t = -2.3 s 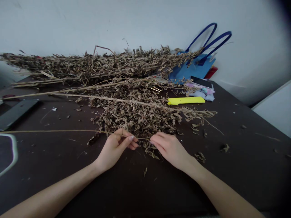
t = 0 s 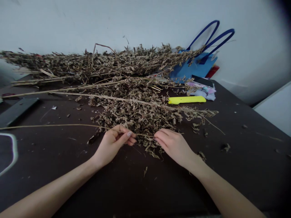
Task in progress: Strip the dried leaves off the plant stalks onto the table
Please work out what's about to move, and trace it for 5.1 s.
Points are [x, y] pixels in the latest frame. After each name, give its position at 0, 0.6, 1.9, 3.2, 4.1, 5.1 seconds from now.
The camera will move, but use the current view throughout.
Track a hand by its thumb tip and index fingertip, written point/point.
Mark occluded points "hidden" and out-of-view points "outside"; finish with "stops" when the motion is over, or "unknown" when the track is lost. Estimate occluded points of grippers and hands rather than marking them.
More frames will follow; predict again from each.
left hand: [132, 133]/[132, 137] [132, 132]/[132, 137] [131, 131]/[132, 135] [128, 129]/[127, 132] [125, 127]/[124, 131] [126, 128]/[126, 132]
right hand: [158, 138]/[157, 141] [158, 136]/[156, 140] [161, 140]/[159, 143] [162, 136]/[161, 138] [166, 132]/[165, 134] [164, 135]/[160, 134]

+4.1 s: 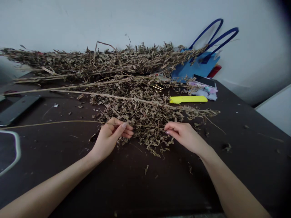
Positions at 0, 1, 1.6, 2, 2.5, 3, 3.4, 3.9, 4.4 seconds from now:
right hand: [168, 131]/[166, 133] [165, 133]/[162, 132] [164, 132]/[161, 136] [164, 131]/[159, 131] [169, 133]/[161, 130] [170, 128]/[163, 130] [171, 129]/[163, 131] [171, 131]/[165, 136] [172, 125]/[163, 121]

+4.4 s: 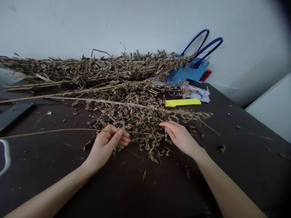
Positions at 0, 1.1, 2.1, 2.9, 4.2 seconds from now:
thin, nearly bare dried stalk: [80, 129] [81, 129] [76, 130] [74, 132] [70, 129]
left hand: [123, 132]/[123, 135] [123, 132]/[124, 136] [127, 135]/[128, 140] [122, 131]/[123, 137] [139, 153]/[141, 160]
right hand: [168, 129]/[159, 126] [161, 138]/[157, 140] [157, 142]/[153, 141] [162, 139]/[159, 142] [145, 163]/[144, 162]

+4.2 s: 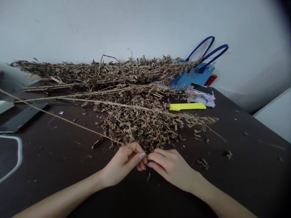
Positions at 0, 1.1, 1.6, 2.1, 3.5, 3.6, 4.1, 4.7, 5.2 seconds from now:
long dried stalk with leafy tip: [131, 107] [131, 107] [131, 107] [131, 107] [125, 119] [125, 120] [125, 124] [126, 130] [128, 132]
dried leafy stalk with side twig: [150, 110] [150, 110] [150, 110] [150, 110] [147, 120] [146, 122] [146, 125] [147, 124] [150, 122]
left hand: [146, 153]/[147, 161] [147, 161]/[147, 165] [148, 162]/[148, 167] [144, 157]/[145, 161] [117, 119]/[120, 119] [118, 120]/[120, 122] [120, 123]/[121, 122] [120, 128]/[121, 124] [120, 127]/[124, 123]

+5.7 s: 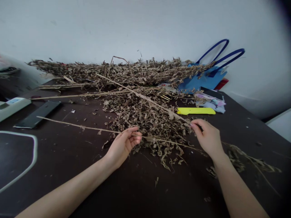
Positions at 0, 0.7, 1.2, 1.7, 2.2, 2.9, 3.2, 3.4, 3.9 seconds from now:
long dried stalk with leafy tip: [142, 137] [134, 136] [132, 129] [128, 128] [123, 125] [141, 142] [147, 142] [142, 140] [150, 135]
dried leafy stalk with side twig: [172, 113] [160, 124] [157, 126] [152, 114] [154, 116] [157, 120] stops
left hand: [133, 131]/[138, 128] [141, 135]/[143, 133] [132, 127]/[134, 127] [128, 123]/[131, 124] [118, 118]/[121, 117] [142, 139]/[148, 142] [143, 139]/[148, 138] [141, 137]/[147, 137] [145, 141]/[148, 136]
right hand: [191, 125]/[190, 125] [176, 128]/[173, 128] [196, 140]/[204, 149] [205, 131]/[201, 129] [208, 130]/[204, 128] [167, 156]/[161, 146] [170, 149]/[165, 148] [172, 148]/[166, 144] [174, 143]/[168, 140]

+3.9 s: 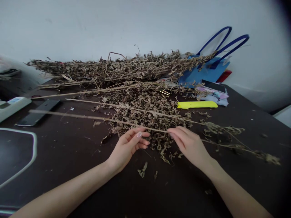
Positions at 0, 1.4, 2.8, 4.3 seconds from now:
long dried stalk with leafy tip: [148, 128] [162, 121] [155, 119] [139, 138]
left hand: [142, 134]/[145, 130] [133, 124]/[133, 123] [125, 117]/[125, 123] [147, 138]/[149, 137]
right hand: [172, 135]/[167, 133] [183, 127]/[178, 124] [186, 125]/[181, 123] [168, 144]/[162, 138]

